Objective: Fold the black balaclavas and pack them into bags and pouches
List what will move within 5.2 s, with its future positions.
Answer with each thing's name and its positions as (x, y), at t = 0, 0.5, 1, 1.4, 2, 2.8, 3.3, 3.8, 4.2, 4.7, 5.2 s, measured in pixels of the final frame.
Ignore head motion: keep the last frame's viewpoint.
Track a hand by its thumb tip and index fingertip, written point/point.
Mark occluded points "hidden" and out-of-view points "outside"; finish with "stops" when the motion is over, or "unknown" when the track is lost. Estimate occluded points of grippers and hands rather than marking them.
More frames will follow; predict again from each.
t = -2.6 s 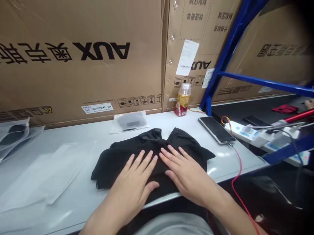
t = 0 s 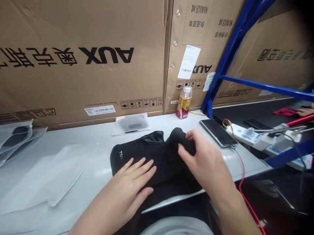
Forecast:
black balaclava: (157, 163) (138, 171) (151, 174) (153, 175) (149, 170) (155, 173) (147, 168) (154, 161) (147, 169) (147, 189) (145, 191)
frosted zip bag: (56, 171) (56, 171) (56, 171) (56, 171) (75, 171) (127, 191) (112, 185) (116, 183) (119, 181) (116, 189) (118, 191)
left hand: (150, 187)/(161, 168) (127, 169)/(128, 173) (149, 175)/(150, 154) (148, 175)/(149, 155) (91, 171)/(89, 170) (128, 177)/(120, 197) (123, 169)/(116, 186) unknown
right hand: (178, 145)/(181, 142) (150, 172)/(141, 168) (154, 171)/(148, 153) (159, 172)/(154, 154) (160, 175)/(152, 157) (162, 172)/(155, 165) (146, 166)/(156, 150) (162, 152)/(168, 136) (155, 173)/(140, 160) (144, 195)/(133, 185) (137, 210)/(125, 190)

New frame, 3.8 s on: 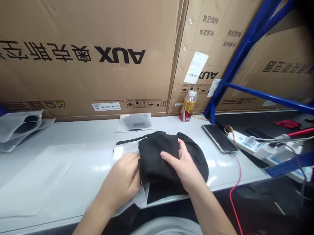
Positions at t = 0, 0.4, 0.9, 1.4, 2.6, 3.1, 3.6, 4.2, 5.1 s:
black balaclava: (157, 159) (151, 166) (149, 184) (147, 186) (139, 183) (139, 170) (147, 166) (144, 161) (142, 164)
frosted zip bag: (123, 174) (126, 173) (123, 180) (123, 183) (126, 162) (135, 155) (142, 151) (141, 152) (139, 158)
right hand: (166, 151)/(172, 137) (158, 170)/(145, 156) (147, 190)/(136, 180) (139, 203)/(129, 183) (150, 180)/(142, 161) (157, 164)/(149, 161) (172, 163)/(162, 161) (158, 161)/(157, 159) (170, 162)/(166, 165)

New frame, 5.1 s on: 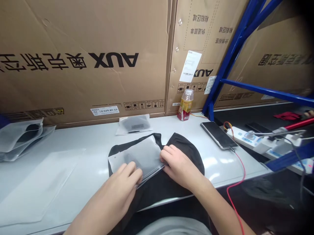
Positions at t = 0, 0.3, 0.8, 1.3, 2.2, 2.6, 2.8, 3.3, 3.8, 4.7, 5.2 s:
black balaclava: (141, 166) (142, 162) (142, 163) (140, 177) (136, 181) (138, 178) (138, 178) (140, 174) (144, 176) (152, 162) (148, 166)
frosted zip bag: (136, 161) (137, 158) (137, 161) (137, 176) (134, 184) (136, 179) (136, 179) (139, 175) (142, 176) (152, 163) (146, 164)
left hand: (132, 186)/(133, 194) (147, 172)/(151, 170) (148, 175)/(150, 174) (166, 154)/(159, 156) (160, 144)/(157, 146) (161, 148)/(160, 141) (162, 148)/(162, 142) (161, 141)/(159, 135) (163, 140)/(162, 141) (173, 136)/(170, 134) (156, 167)/(155, 148)
right hand: (168, 162)/(164, 166) (163, 168)/(161, 163) (170, 161)/(164, 164) (168, 157)/(168, 155) (159, 143)/(160, 153) (158, 143)/(162, 154) (158, 141)/(162, 152) (157, 153)/(160, 156) (160, 153)/(161, 156) (135, 193)/(137, 208) (154, 156)/(149, 145)

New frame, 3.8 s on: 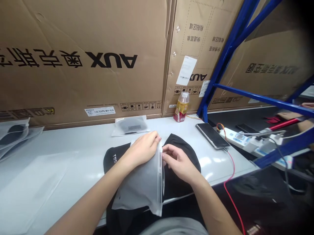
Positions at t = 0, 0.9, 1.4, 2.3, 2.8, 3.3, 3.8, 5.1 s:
black balaclava: (142, 178) (150, 163) (146, 167) (155, 163) (136, 116) (133, 125) stops
black balaclava: (168, 180) (168, 180) (168, 180) (168, 180) (168, 180) (168, 180) (159, 173) (158, 170)
frosted zip bag: (140, 178) (150, 163) (144, 166) (154, 161) (139, 113) (133, 122) stops
left hand: (161, 141)/(160, 142) (171, 136)/(168, 135) (155, 167)/(153, 149) (156, 185)/(164, 165) (125, 114)/(129, 106) (142, 147)/(144, 142) (140, 181)/(147, 161) (129, 159)/(133, 149)
right hand: (159, 154)/(160, 156) (135, 194)/(138, 209) (152, 157)/(147, 145) (175, 150)/(167, 140) (178, 151)/(170, 142) (175, 155)/(167, 147) (182, 153)/(175, 143) (170, 144)/(165, 141)

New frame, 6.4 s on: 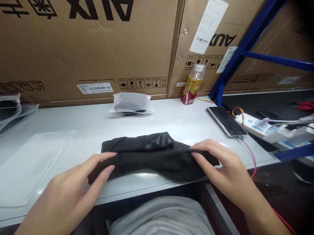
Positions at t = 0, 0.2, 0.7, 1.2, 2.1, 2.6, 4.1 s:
black balaclava: (152, 159) (149, 156) (154, 156) (156, 157) (148, 153) (152, 151) (155, 150)
left hand: (109, 169)/(112, 151) (124, 158)/(127, 140) (145, 164)/(150, 146) (176, 160)/(172, 143) (170, 163)/(165, 141) (161, 162)/(163, 143) (158, 158)/(161, 133)
right hand: (196, 157)/(189, 151) (186, 150)/(175, 142) (167, 150)/(156, 139) (198, 149)/(208, 148) (175, 152)/(164, 136) (172, 155)/(172, 136) (155, 147)/(155, 130)

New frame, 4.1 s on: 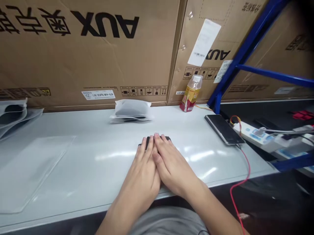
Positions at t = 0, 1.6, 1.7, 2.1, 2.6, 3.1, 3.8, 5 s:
black balaclava: (153, 157) (156, 167) (155, 166) (161, 157) (158, 168) (167, 164) (145, 162) (144, 177)
frosted zip bag: (30, 171) hidden (71, 171) (123, 178) (109, 169) (116, 185) (104, 184) (121, 174)
right hand: (153, 155)/(154, 137) (159, 162)/(157, 144) (159, 163)/(156, 145) (141, 195)/(134, 176) (155, 212)/(154, 154) (182, 184)/(168, 146) (147, 193)/(129, 163) (150, 195)/(141, 165)

